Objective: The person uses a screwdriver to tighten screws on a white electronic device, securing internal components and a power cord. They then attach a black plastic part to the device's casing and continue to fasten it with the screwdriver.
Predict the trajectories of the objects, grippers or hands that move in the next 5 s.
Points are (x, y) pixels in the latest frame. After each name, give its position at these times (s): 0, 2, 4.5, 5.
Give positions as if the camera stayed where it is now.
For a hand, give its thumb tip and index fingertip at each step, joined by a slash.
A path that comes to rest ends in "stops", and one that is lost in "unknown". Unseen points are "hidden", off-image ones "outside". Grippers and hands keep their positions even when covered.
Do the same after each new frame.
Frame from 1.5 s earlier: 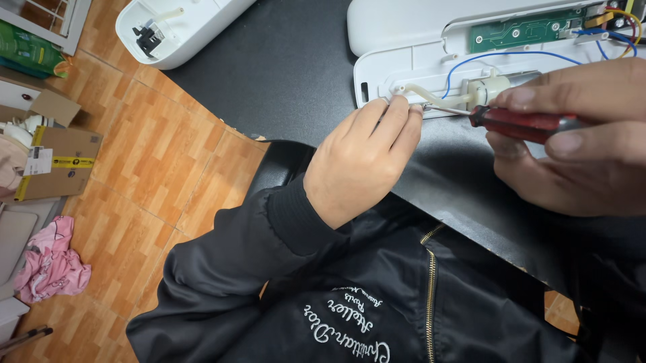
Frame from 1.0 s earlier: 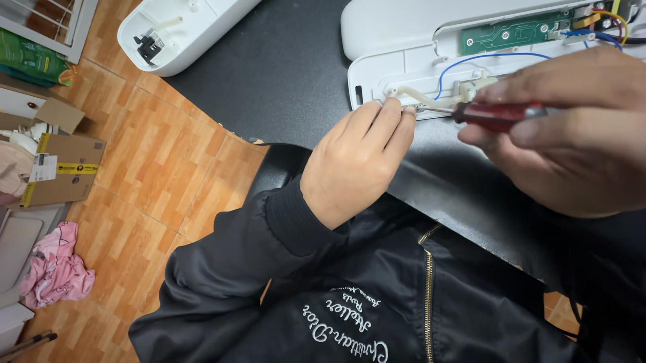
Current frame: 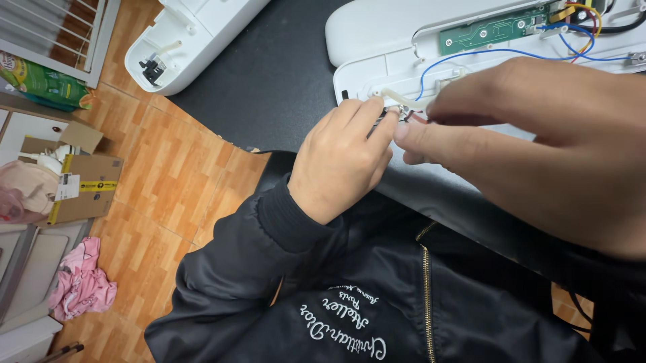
red-handled screwdriver: (415, 116) hidden hidden (433, 103)
left hand: (376, 134)/(390, 112) (377, 132)/(392, 112) (389, 106)/(386, 113) (391, 105)/(385, 115)

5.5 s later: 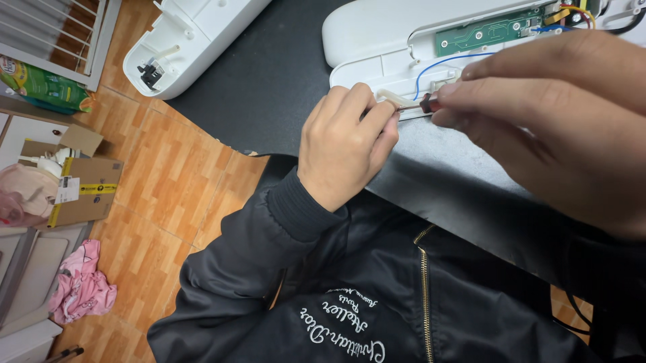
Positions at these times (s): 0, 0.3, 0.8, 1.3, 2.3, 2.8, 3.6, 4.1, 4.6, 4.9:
red-handled screwdriver: (430, 103) (421, 112) (420, 126) (421, 122) (423, 130) (419, 128) (428, 126) (424, 127) (422, 119) (425, 118)
right hand: (441, 107)/(436, 95) (440, 123)/(425, 121) (458, 152)/(417, 148) (422, 139)/(411, 144) (435, 136)/(404, 153) (430, 146)/(410, 152) (444, 141)/(426, 158) (432, 127)/(416, 150) (435, 126)/(412, 140) (426, 121)/(412, 134)

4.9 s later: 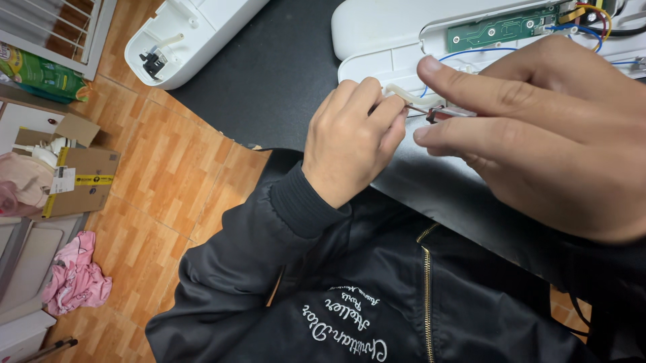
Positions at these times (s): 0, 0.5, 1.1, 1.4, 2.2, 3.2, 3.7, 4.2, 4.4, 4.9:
right hand: (439, 118)/(425, 131) (448, 110)/(430, 124) (444, 141)/(426, 151) (452, 137)/(441, 136) (453, 130)/(450, 131) (468, 140)/(459, 142) (459, 143)/(451, 142) (464, 146)/(448, 142) (460, 142)/(444, 142) (432, 145)/(435, 147)

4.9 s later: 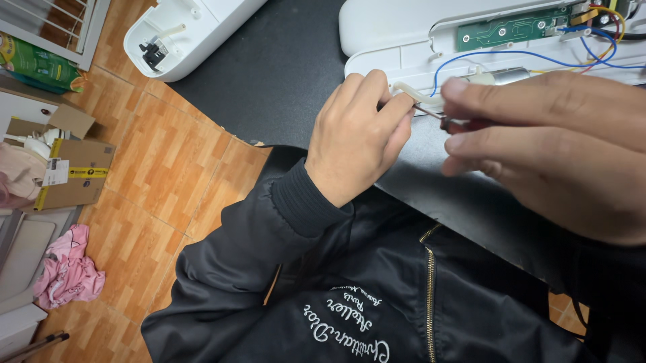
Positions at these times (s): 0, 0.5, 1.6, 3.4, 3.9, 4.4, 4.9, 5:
red-handled screwdriver: (452, 126) (434, 129) (461, 124) (465, 103) (463, 99) (461, 96) (457, 69) (455, 73)
white electronic device with exposed circuit board and pump: (508, 40) (510, 40) (507, 40) (507, 26) (501, 22) outside stops
left hand: (401, 102)/(398, 111) (402, 102)/(398, 112) (404, 102)/(400, 108) (406, 103)/(403, 101) (405, 112)/(404, 104) (379, 144)/(383, 122) (285, 219)/(273, 179) (282, 220)/(266, 182)
right hand: (444, 144)/(449, 146) (461, 165)/(442, 146) (476, 141)/(481, 116) (480, 122)/(483, 81) unknown

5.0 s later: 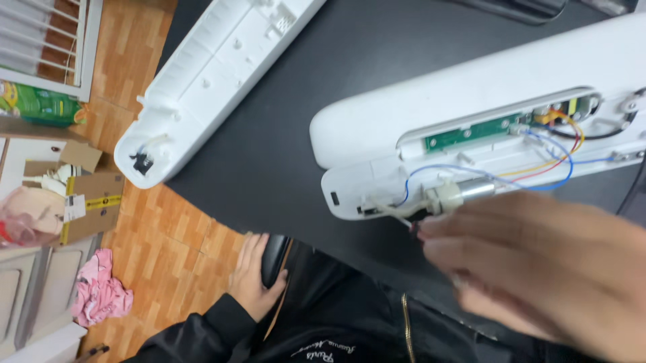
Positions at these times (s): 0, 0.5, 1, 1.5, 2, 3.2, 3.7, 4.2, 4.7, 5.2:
red-handled screwdriver: (417, 230) (427, 319) (436, 282) (420, 270) (430, 266) (441, 271) (438, 265) (431, 264) (459, 257) (518, 231)
white electronic device with exposed circuit board and pump: (472, 134) (472, 134) (472, 134) (472, 134) (472, 134) (512, 121) (512, 117) (493, 107) (473, 118) (465, 126)
left hand: (283, 270)/(265, 236) (284, 256)/(280, 247) (270, 256)/(267, 230) (293, 262)/(300, 257) (383, 207)/(382, 191) (384, 184)/(378, 196) (373, 174)/(390, 173) (376, 175)/(387, 181) (374, 173)/(400, 162) (393, 170)/(381, 172)
right hand: (460, 284)/(432, 246) (472, 317)/(448, 328) (445, 326)/(448, 313) (432, 311)/(423, 325) (460, 317)/(443, 310) (453, 331)/(435, 329) (454, 335)/(433, 326) (450, 327)/(432, 328) (497, 331)/(483, 313) (521, 328)/(523, 306)

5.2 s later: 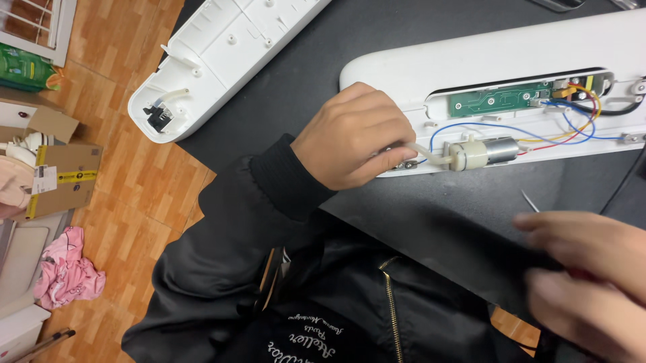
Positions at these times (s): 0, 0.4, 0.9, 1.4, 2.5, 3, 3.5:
red-handled screwdriver: (533, 207) (570, 218) stops
white electronic device with exposed circuit board and pump: (499, 102) (496, 106) (500, 118) (498, 120) stops
left hand: (417, 147)/(403, 149) (418, 153)/(400, 156) (421, 157)/(411, 162) (419, 163)/(407, 169) (416, 170)/(402, 173) (416, 174)/(403, 176) (418, 175)/(404, 175)
right hand: (530, 296)/(538, 274) (435, 196)/(442, 188) (432, 188)/(431, 168) (428, 191)/(429, 175) (426, 200)/(433, 181) stops

